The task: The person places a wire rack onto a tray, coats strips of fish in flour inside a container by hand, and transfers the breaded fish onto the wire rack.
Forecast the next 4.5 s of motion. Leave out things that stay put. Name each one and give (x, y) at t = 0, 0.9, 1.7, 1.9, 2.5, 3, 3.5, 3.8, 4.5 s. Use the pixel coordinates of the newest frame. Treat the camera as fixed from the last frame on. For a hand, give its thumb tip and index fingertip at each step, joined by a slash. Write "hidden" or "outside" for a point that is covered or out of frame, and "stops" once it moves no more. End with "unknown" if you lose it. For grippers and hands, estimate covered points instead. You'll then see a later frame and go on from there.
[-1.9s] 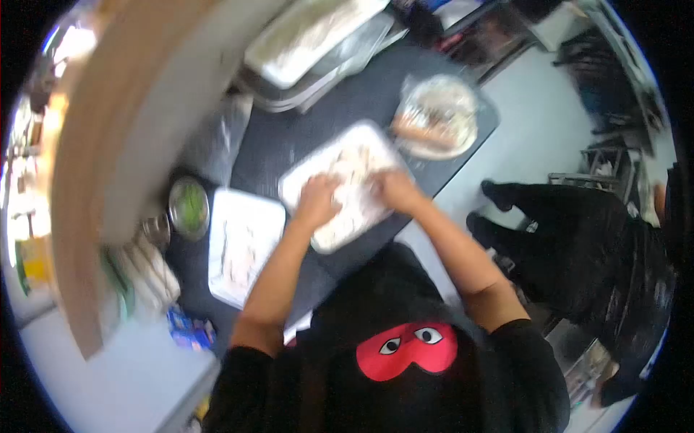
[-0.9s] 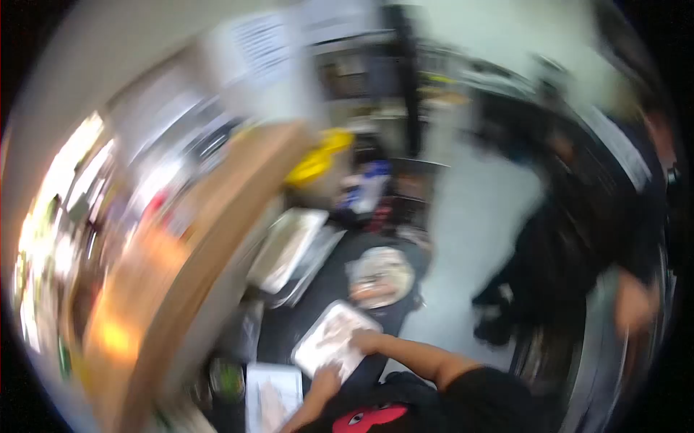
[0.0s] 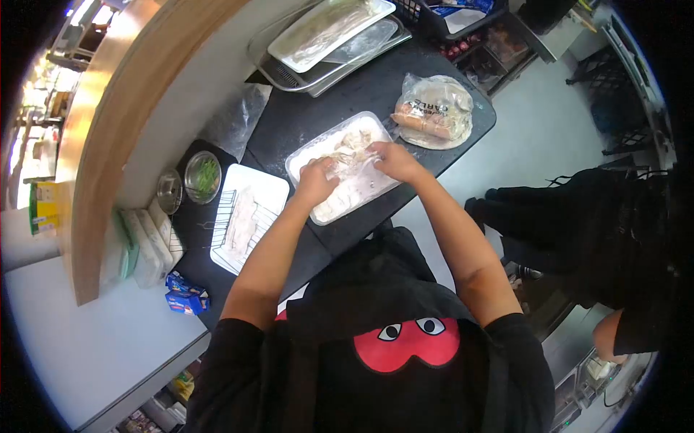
floured fish strip: (349, 167) (344, 172) (359, 174) (359, 171) (349, 171) (345, 171) (347, 175) (350, 184) (338, 172)
left hand: (337, 181)/(335, 163) (319, 184)/(319, 171) (336, 186)/(336, 175) (349, 179)/(352, 164) (341, 169)/(344, 167) (336, 166)/(338, 165) (324, 191)/(334, 185) (330, 199)/(339, 186) (324, 187)/(325, 179)
right hand: (377, 167)/(371, 153) (364, 172)/(367, 162) (374, 177)/(372, 171) (368, 171)/(366, 167) (361, 179)/(358, 173) (343, 168)/(341, 156) (373, 172)/(369, 172) (372, 176)/(371, 174) (369, 163)/(366, 162)

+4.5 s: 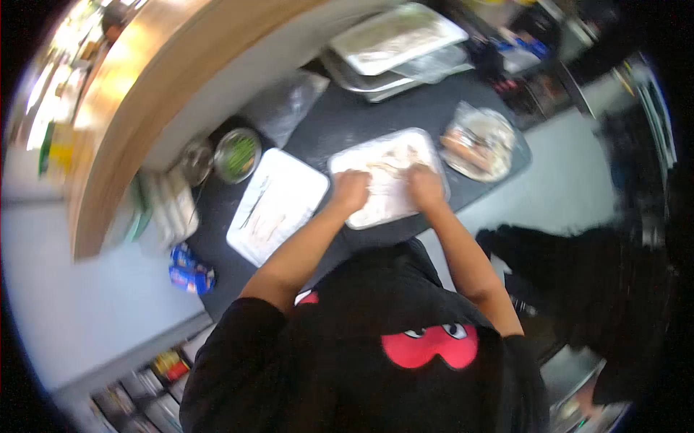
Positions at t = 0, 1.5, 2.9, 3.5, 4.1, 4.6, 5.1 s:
floured fish strip: (386, 181) (278, 221) (283, 218) stops
floured fish strip: (398, 161) (398, 161) (403, 168) (386, 186) (381, 185) (381, 168) (382, 176)
left hand: (364, 191)/(367, 184) (259, 239)/(254, 229) (393, 175)/(396, 166) (359, 184)/(364, 175) (379, 197)/(381, 186) (375, 180)/(376, 173) (358, 180)/(370, 177)
right hand: (412, 178)/(409, 176) (291, 204)/(288, 196) (413, 173)/(416, 167) (414, 187)/(409, 180) (394, 190)/(393, 187) (392, 182)/(389, 174) (398, 179)/(397, 175)

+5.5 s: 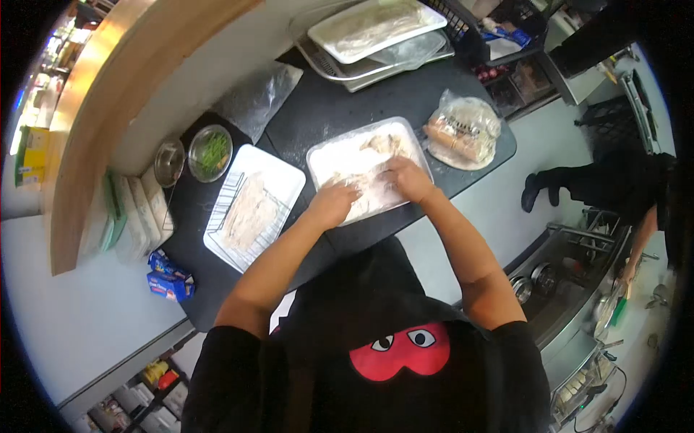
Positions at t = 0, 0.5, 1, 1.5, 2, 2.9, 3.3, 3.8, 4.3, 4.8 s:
floured fish strip: (369, 180) (369, 173) (361, 178) (366, 172) (370, 160) (364, 181) (369, 170) (363, 170) (363, 178) (359, 182)
left hand: (347, 203)/(358, 194) (351, 177)/(355, 168) (343, 190)/(345, 189) (345, 181)/(347, 170) (357, 177)/(361, 156) (341, 203)/(345, 190) (353, 185)/(352, 170) (335, 169)/(340, 156) (343, 172)/(343, 161) (342, 198)/(342, 181)
right hand: (393, 183)/(383, 177) (387, 174)/(380, 162) (382, 181)/(370, 177) (382, 169)/(378, 165) (387, 169)/(378, 158) (395, 176)/(384, 171) (390, 172)/(384, 159) (390, 179)/(386, 165) (381, 181)/(376, 173) (376, 186)/(368, 168)

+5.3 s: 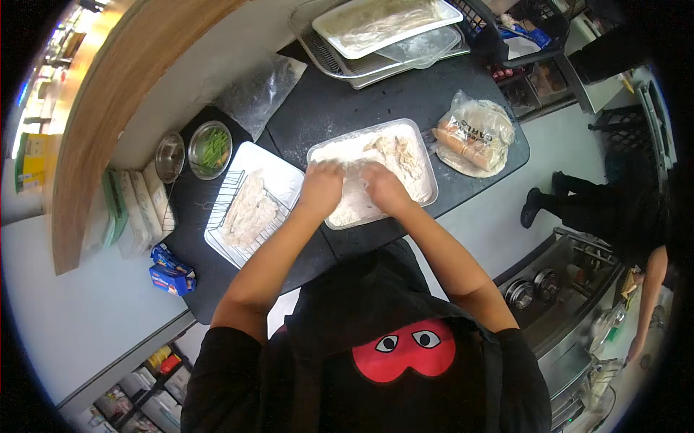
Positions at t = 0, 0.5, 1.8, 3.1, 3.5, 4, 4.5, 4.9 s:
floured fish strip: (352, 173) (351, 182) (362, 152) (323, 186) (264, 241) (260, 237) (260, 232) (263, 228)
wide floured fish piece: (397, 153) (397, 153) (397, 153) (397, 153) (397, 153) (397, 153) (397, 153) (386, 144)
left hand: (339, 181)/(342, 172) (333, 182)/(339, 170) (342, 160)/(346, 147) (292, 207)/(292, 196) (245, 263)/(243, 255) (237, 256)/(237, 251) (238, 253)/(235, 244) (269, 218)/(264, 205)
right hand: (366, 184)/(357, 173) (378, 194)/(372, 179) (389, 171)/(378, 158) (356, 174)/(343, 157) (282, 221)/(275, 211) (275, 212)/(264, 202) (281, 205)/(271, 197) (381, 153)/(381, 142)

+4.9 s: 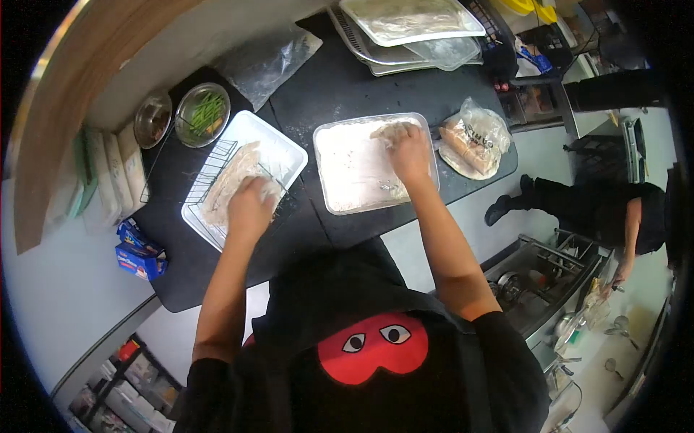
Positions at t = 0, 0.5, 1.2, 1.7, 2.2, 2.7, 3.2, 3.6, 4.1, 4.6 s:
wide floured fish piece: (394, 134) (395, 153) (408, 148) (399, 150) (392, 139) (395, 133) (375, 140) (385, 142) (379, 149) (386, 166)
left hand: (269, 195)/(264, 181) (366, 173)/(370, 153) (389, 168)/(397, 152) (387, 161)/(395, 152) (384, 145)/(390, 137) (389, 138)/(391, 128) (365, 129)/(361, 122) (359, 154)/(360, 146) (369, 159)/(379, 146) (378, 165)/(380, 163)
right hand: (392, 142)/(393, 132) (415, 169)/(415, 155) (436, 151)/(429, 137) (410, 160)/(404, 148) (408, 150)/(401, 137) (408, 136)/(402, 125) (404, 151)/(396, 142) (430, 144)/(423, 131) (394, 166)/(386, 154) (402, 178)/(400, 170)

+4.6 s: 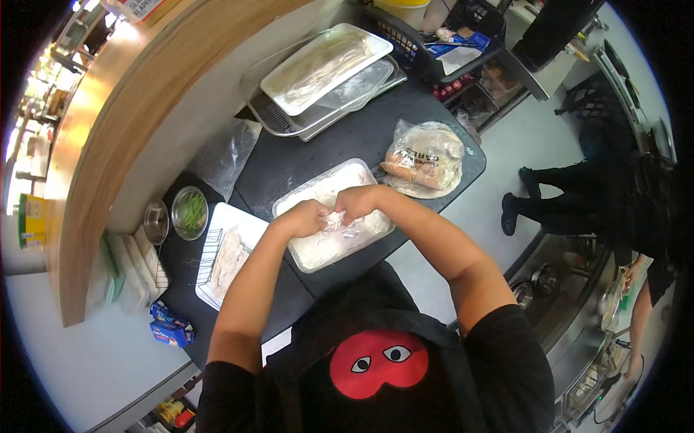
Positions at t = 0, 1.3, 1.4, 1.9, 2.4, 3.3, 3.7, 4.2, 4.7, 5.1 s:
wide floured fish piece: (334, 220) (328, 220) (329, 222) (328, 224) (325, 213) (348, 198) (333, 205) (333, 217) (330, 220) (333, 223)
left hand: (321, 223)/(326, 219) (318, 214)/(330, 210) (319, 217)/(329, 212) (314, 221)/(326, 211) (296, 212)/(304, 213) (333, 223)/(339, 187) (312, 216)/(312, 211) (320, 243)/(319, 230) (310, 234)/(311, 223) (310, 229)/(313, 226)
right hand: (346, 227)/(346, 220) (331, 210)/(326, 218) (331, 211)/(326, 218) (333, 204)/(325, 216) (350, 184)/(340, 195) (363, 194)/(353, 183) (360, 192)/(350, 170) (363, 223)/(347, 210) (349, 209)/(350, 198) (355, 199)/(353, 198)

